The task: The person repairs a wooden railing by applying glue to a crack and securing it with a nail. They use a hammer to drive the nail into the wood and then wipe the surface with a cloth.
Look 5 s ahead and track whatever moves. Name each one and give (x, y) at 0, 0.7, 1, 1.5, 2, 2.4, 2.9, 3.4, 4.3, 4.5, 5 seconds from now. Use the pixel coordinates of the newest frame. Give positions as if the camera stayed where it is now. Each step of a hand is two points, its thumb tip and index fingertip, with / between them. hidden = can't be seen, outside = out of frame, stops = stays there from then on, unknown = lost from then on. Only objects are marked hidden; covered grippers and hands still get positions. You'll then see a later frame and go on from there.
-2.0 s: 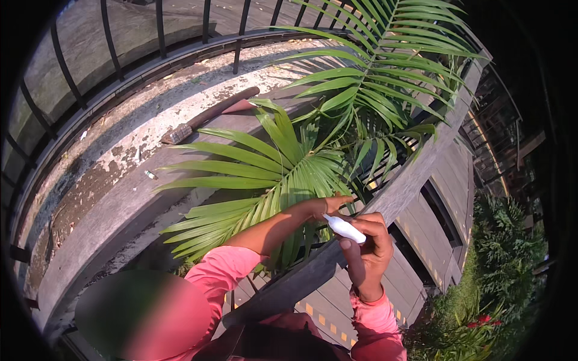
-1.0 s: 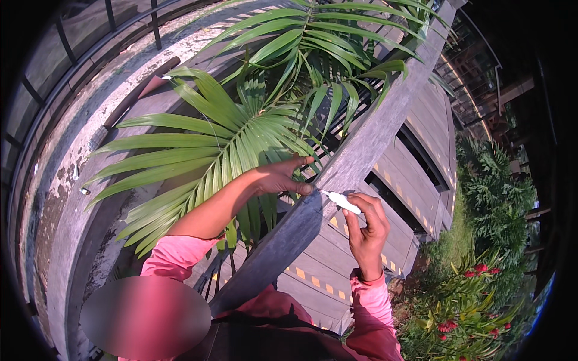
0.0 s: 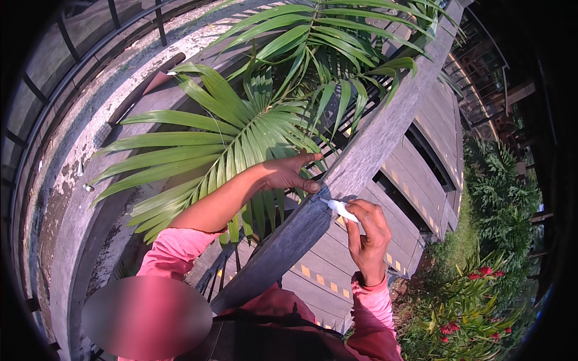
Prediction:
small white glue bottle: (341, 209) (338, 208) (334, 208) (345, 203) (346, 207) (349, 208) (354, 207) (346, 204) (332, 200) (334, 201) (343, 219)
left hand: (319, 192)/(319, 157) (318, 192)/(319, 151) (313, 194)/(318, 157) (307, 190)/(313, 154) (303, 188)/(310, 154) (302, 187)/(309, 154) (316, 189)/(320, 157) (317, 190)/(318, 156) (302, 185)/(310, 154) stops
right hand: (349, 217)/(350, 208) (348, 216)/(347, 206) (348, 220)/(344, 207) (347, 211)/(350, 199) (348, 213)/(353, 203) (348, 216)/(356, 205) (355, 215)/(362, 206) (349, 213)/(353, 205) (336, 223)/(338, 204) (339, 220)/(343, 204) (342, 225)/(353, 218)

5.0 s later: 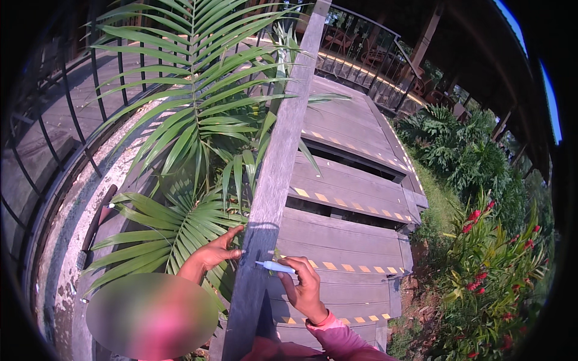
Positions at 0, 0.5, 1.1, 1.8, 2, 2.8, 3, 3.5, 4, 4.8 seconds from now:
small white glue bottle: (276, 267) (286, 267) (277, 263) (268, 263) (267, 263) (263, 264) (262, 263) (266, 249) (269, 243) (268, 236)
left hand: (243, 256)/(242, 227) (245, 254)/(245, 227) (250, 255)/(245, 226) (249, 255)/(245, 222) (249, 256)/(246, 223) (251, 255)/(247, 222) (251, 254)/(247, 222) (251, 253)/(247, 223) (251, 253)/(246, 222) (251, 246)/(247, 220)
right hand: (280, 272)/(283, 263) (288, 272)/(289, 263) (284, 267)/(283, 260) (279, 269)/(273, 260) (279, 271)/(271, 261) (279, 270)/(267, 264) (278, 269)/(267, 263) (281, 252)/(273, 247) (282, 248)/(275, 240) (280, 239)/(273, 231)

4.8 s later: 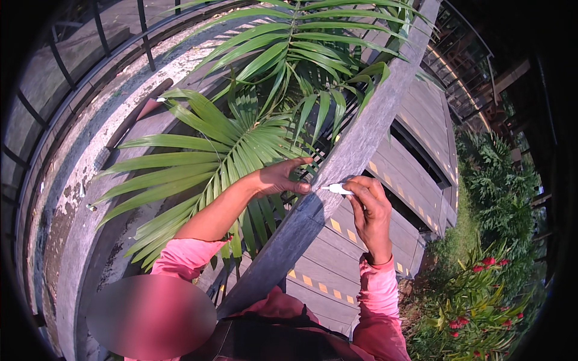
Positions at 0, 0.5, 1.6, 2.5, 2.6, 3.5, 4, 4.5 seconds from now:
small white glue bottle: (339, 189) (356, 190) (238, 295) (181, 314) (175, 320) outside (52, 271) (55, 271)
small white glue cap: (82, 190) hidden (94, 176) (138, 309) (143, 317) outside hidden hidden
short cigarette: (91, 207) (91, 207) (91, 207) (91, 207) (91, 207) (91, 207) (99, 199) (121, 261)
left hand: (309, 191)/(308, 161) (299, 181)/(295, 153) (99, 172)/(87, 173) (148, 285)/(145, 278) (149, 295)/(146, 286) (116, 352)/(119, 332) (68, 240)/(58, 240) (75, 248)/(57, 244)
right hand: (349, 196)/(347, 186) (355, 198)/(358, 190) (244, 290)/(241, 275) (193, 294)/(185, 280) (182, 299)/(173, 285) (159, 336)/(146, 318) (102, 201)/(104, 189) (130, 267)/(132, 260)

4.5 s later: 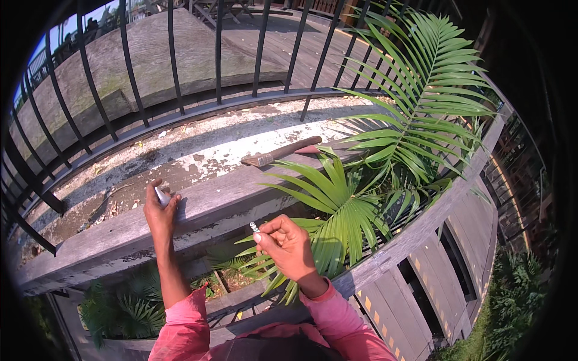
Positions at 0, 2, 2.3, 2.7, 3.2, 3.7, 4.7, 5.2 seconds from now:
short cigarette: (255, 228) hidden hidden (405, 254) (388, 252) (388, 252) (397, 258) (401, 268)
right hand: (258, 236)/(261, 233) (431, 341)/(442, 354) (427, 336)/(441, 346) (397, 264)/(407, 258) (389, 258)/(393, 252) (389, 259)/(393, 254) (394, 266)/(397, 260) (398, 277)/(402, 272)

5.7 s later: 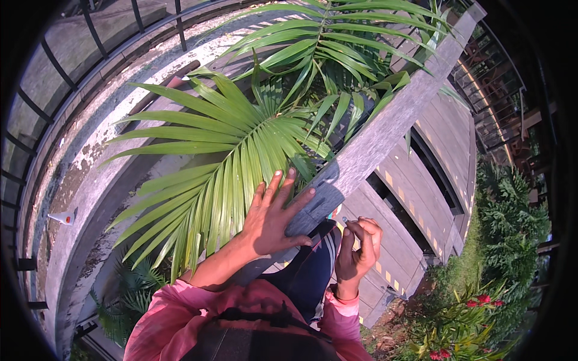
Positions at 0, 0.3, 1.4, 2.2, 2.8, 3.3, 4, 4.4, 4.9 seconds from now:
short cigarette: (345, 220) (344, 222) (118, 188) (99, 202) hidden hidden hidden hidden hidden
hatchet with wooden handle: (155, 92) (155, 92) (155, 92) (155, 92) (159, 105) (61, 77) (376, 197) (377, 196) (363, 203)
left hand: (309, 245)/(310, 190) (307, 253)/(308, 203) (265, 269)/(265, 242) (180, 283)/(167, 266) (175, 289)/(164, 272) (161, 283)/(146, 262) (302, 173)/(310, 155) (389, 165)/(398, 147) (382, 175)/(382, 164)
right hand: (346, 230)/(349, 224) (348, 231)/(349, 225) (126, 191)/(125, 184) (103, 201)/(102, 196) (158, 108)/(146, 109) (66, 89)/(45, 74) (367, 179)/(383, 169) (361, 170)/(382, 160) (354, 179)/(372, 171)

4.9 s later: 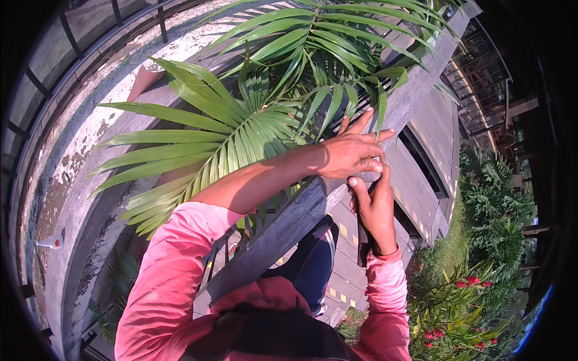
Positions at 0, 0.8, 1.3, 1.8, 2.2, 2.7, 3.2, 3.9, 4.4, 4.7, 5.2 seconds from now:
hatchet with wooden handle: (361, 199) (415, 213) (457, 173) (470, 138) (480, 98) (456, 68) (336, 111) (334, 120) (327, 124) (332, 128) (328, 132)
left hand: (380, 172)/(378, 159) (319, 168)/(297, 134) (323, 129)/(294, 126) (339, 98)/(303, 89) (324, 145)/(280, 164) (331, 146)/(294, 175) (325, 168)/(313, 168) (333, 173)/(323, 163) (331, 179)/(320, 162) (332, 180)/(322, 162) (329, 186)/(319, 162)
right hand: (353, 177)/(370, 167) (413, 208)/(411, 196) (459, 172)/(446, 161) (452, 133)/(425, 113) (499, 116)/(459, 87) (461, 114)/(435, 102) (359, 157)/(329, 153) (362, 150)/(325, 166) (361, 154)/(323, 172) (362, 156)/(327, 175) (359, 159)/(324, 178)

